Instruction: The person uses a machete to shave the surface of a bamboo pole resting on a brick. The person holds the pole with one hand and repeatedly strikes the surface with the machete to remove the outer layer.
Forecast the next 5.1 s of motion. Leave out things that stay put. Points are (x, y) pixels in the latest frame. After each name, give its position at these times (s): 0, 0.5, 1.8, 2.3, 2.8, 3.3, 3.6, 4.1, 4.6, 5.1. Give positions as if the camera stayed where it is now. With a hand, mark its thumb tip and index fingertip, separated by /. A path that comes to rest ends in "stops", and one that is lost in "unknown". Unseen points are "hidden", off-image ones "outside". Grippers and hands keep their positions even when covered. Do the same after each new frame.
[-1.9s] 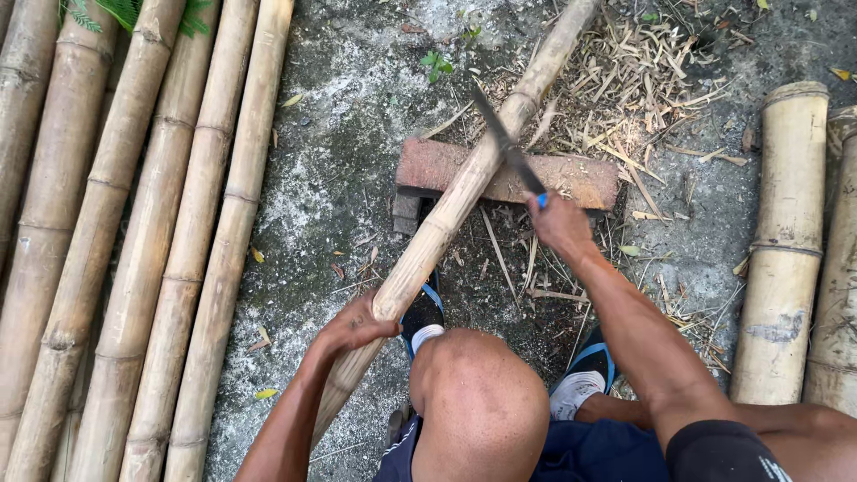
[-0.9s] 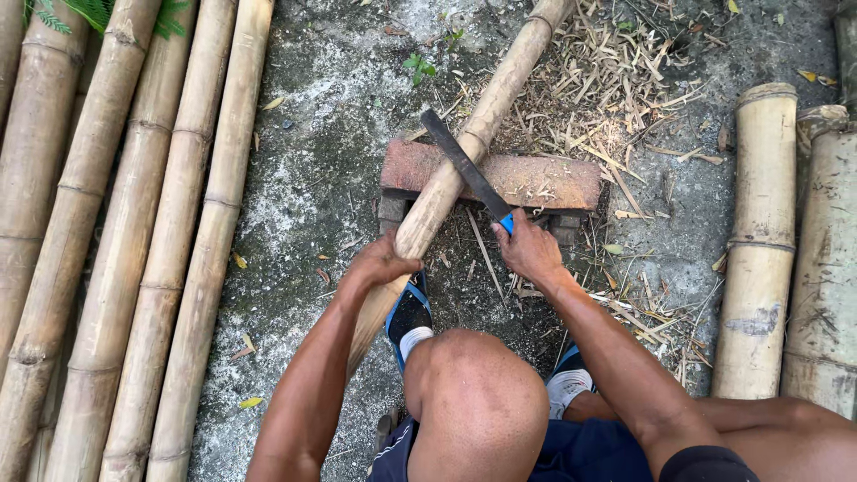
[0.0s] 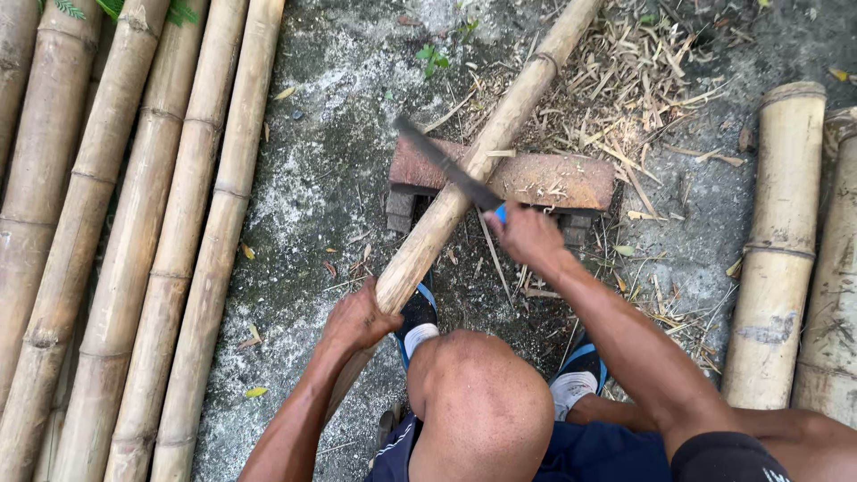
shaved bamboo pole: (427, 238) (425, 242) (422, 248) (419, 244) (426, 241) (424, 245) (421, 246) (416, 256) (424, 249) (424, 240)
machete with blue handle: (461, 179) (465, 181) (509, 161) (509, 159) (489, 157) (493, 153) (418, 244) (425, 238) (439, 223) (469, 172)
left hand: (396, 324)/(373, 284) (395, 325)/(370, 285) (370, 345)/(353, 296) (383, 326)/(362, 278) (394, 327)/(368, 286) (392, 333)/(375, 304) (391, 337)/(377, 308) (396, 332)/(386, 304) (394, 327)/(388, 321) (396, 324)/(375, 275)
right hand: (487, 214)/(510, 217) (494, 213)/(518, 212) (532, 197)/(558, 199) (521, 199)/(545, 206) (504, 192)/(531, 198) (512, 187)/(533, 198) (460, 265)/(484, 253) (465, 264)/(488, 250) (473, 255)/(496, 250) (491, 217)/(516, 216)

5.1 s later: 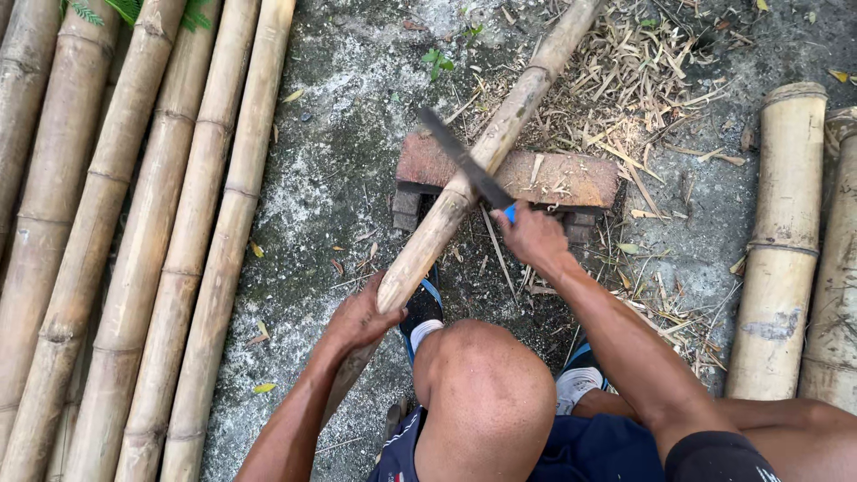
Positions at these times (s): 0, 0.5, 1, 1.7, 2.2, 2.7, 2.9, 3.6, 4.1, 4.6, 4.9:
machete with blue handle: (474, 171) (492, 164) (500, 157) (401, 268) (478, 162) (454, 180) (426, 244) (516, 138) (454, 179) (491, 163) (459, 206)
left hand: (403, 320)/(381, 273) (403, 318)/(388, 278) (400, 317)/(396, 290) (400, 307)/(401, 299) (398, 332)/(377, 284) (415, 312)/(392, 282) (409, 324)/(385, 290) (409, 331)/(393, 303) (412, 317)/(402, 299) (403, 326)/(396, 306) (406, 324)/(401, 308)
right hand: (496, 215)/(521, 215) (514, 192)/(541, 199) (517, 187)/(542, 197) (455, 279)/(477, 265) (491, 201)/(511, 206) (478, 219)/(504, 217) (472, 257)/(496, 244) (525, 172)/(547, 190) (482, 216)/(507, 217) (510, 197)/(539, 201) (485, 237)/(505, 231)

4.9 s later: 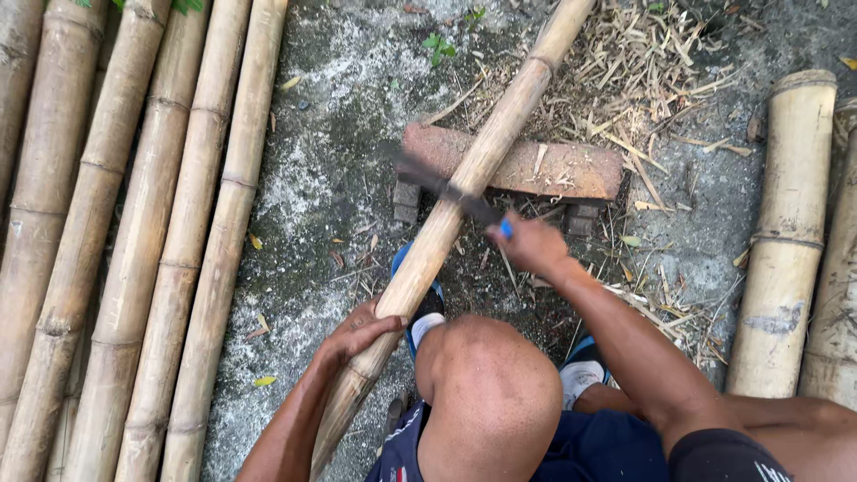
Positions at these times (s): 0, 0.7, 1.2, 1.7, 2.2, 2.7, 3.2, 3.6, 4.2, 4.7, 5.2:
shaved bamboo pole: (434, 240) (432, 246) (431, 239) (435, 233) (436, 234) (449, 227) (419, 243) (421, 243) (420, 253) stops
machete with blue handle: (462, 199) (524, 137) (400, 275) (410, 261) (423, 248) (513, 152) (514, 157) (487, 169) (448, 178) (465, 187) (539, 133)
left hand: (408, 319)/(404, 302) (395, 321)/(385, 304) (403, 322)/(392, 282) (405, 315)/(397, 287) (400, 319)/(390, 291) (439, 282)/(419, 246) (395, 311)/(362, 269) (417, 295)/(390, 251) (400, 318)/(376, 283) (397, 322)/(373, 291) (390, 333)/(371, 291)
right hand: (488, 231)/(509, 225) (541, 174)/(558, 189) (456, 277)/(477, 262) (463, 281)/(485, 265) (464, 271)/(489, 262) (531, 203)/(556, 194) (537, 214)/(563, 201) (519, 228)/(538, 214) (481, 222)/(506, 219) (493, 226)/(518, 221) (559, 185)/(587, 183)

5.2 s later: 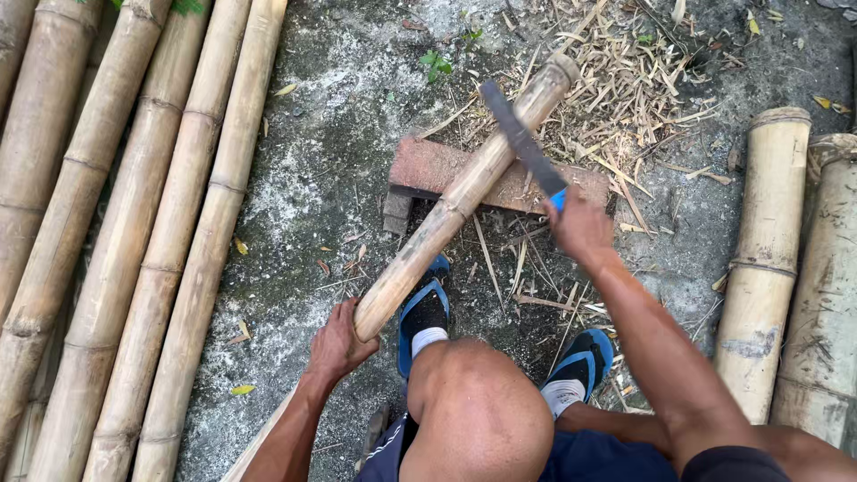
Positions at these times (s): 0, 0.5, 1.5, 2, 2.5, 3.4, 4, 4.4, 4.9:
shaved bamboo pole: (408, 265) (403, 268) (400, 269) (402, 266) (398, 264) (397, 263) (391, 261) stops
machete with blue handle: (529, 153) (437, 204) (469, 163) (481, 154) (499, 137) (471, 149) (440, 180) (474, 133) (470, 133)
left hand: (374, 344)/(356, 302) (386, 328)/(354, 294) (382, 324)/(359, 298) (381, 327)/(367, 304) (378, 321)/(364, 288) (384, 311)/(359, 284) (381, 310)/(360, 290) (381, 308)/(357, 286) (380, 306)/(363, 283)
right hand: (547, 205)/(574, 203) (458, 252)/(487, 245) (489, 198)/(516, 201) (500, 191)/(524, 196) (511, 183)/(533, 191) (489, 187)/(518, 196) (464, 217)/(492, 217) (488, 177)/(514, 185) (492, 177)/(518, 179)

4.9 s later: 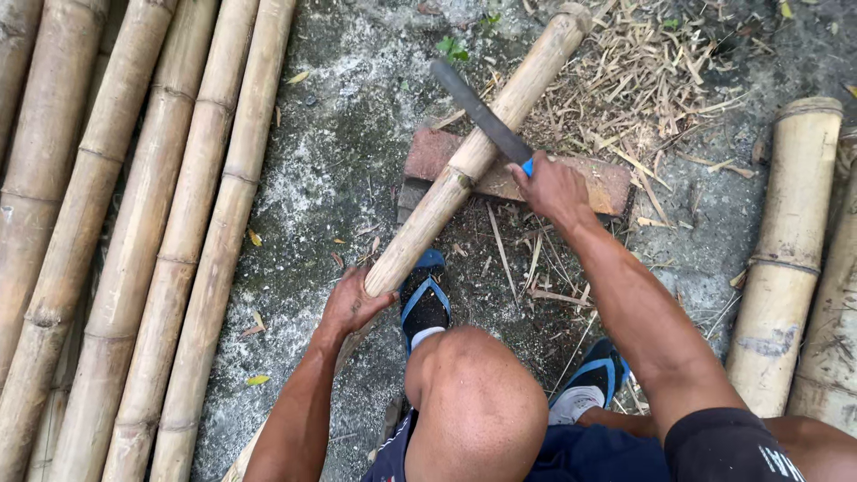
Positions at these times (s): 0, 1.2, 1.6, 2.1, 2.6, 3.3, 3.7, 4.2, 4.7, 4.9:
shaved bamboo pole: (403, 252) (405, 269) (406, 263) (404, 260) (409, 255) (411, 262) (410, 253) (411, 254) (416, 247) (412, 257)
machete with blue handle: (490, 125) (423, 223) (455, 173) (449, 175) (499, 127) (467, 170) (401, 273) (401, 273) (404, 270) (513, 124)
left hand: (395, 300)/(378, 276) (395, 313)/(373, 286) (395, 309)/(374, 290) (392, 310)/(377, 285) (393, 308)/(369, 271) (399, 316)/(376, 294) (396, 313)/(376, 290) (396, 316)/(383, 291) (397, 312)/(391, 286) (396, 314)/(384, 280)
right hand: (512, 170)/(538, 173) (461, 258)/(486, 250) (477, 212)/(507, 207) (474, 218)/(499, 214) (518, 170)/(543, 174) (495, 210)/(519, 213) (450, 283)/(474, 264) (449, 290)/(471, 270) (454, 280)/(479, 264) (522, 180)/(542, 191)

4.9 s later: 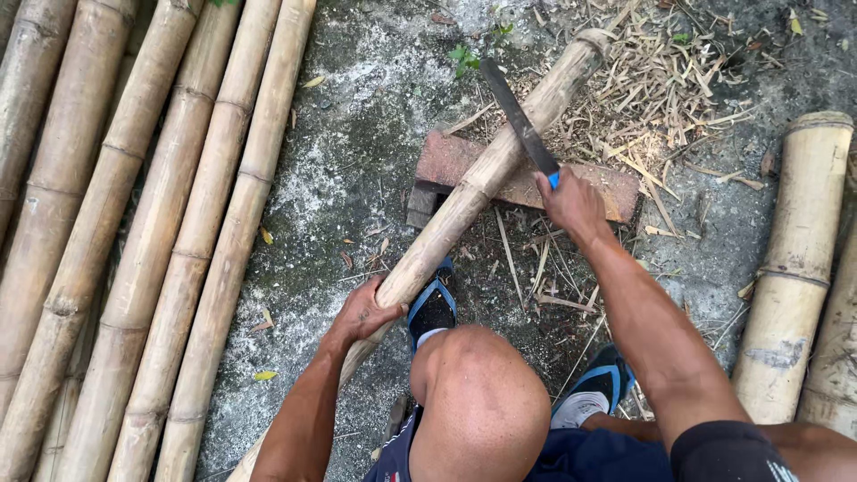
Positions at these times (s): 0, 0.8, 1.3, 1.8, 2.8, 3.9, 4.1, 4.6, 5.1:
shaved bamboo pole: (422, 258) (419, 260) (418, 250) (421, 259) (453, 252) (401, 281) (403, 281) (415, 269) (409, 269)
machete with blue handle: (524, 130) (446, 211) (452, 200) (437, 234) (531, 144) (408, 246) (471, 163) (475, 156) (489, 149)
left hand: (404, 313)/(393, 281) (408, 311)/(386, 279) (405, 306)/(387, 280) (411, 307)/(402, 277) (457, 278)/(444, 232) (405, 314)/(375, 277) (410, 309)/(382, 278) (422, 295)/(396, 268) (417, 294)/(393, 268)
right hand: (532, 184)/(551, 196) (481, 244)/(504, 232) (488, 234)/(514, 224) (481, 257)/(505, 245) (546, 206)/(565, 198) (467, 276)/(480, 258) (511, 217)/(516, 202) (523, 205)/(530, 194) (535, 195)/(540, 194)

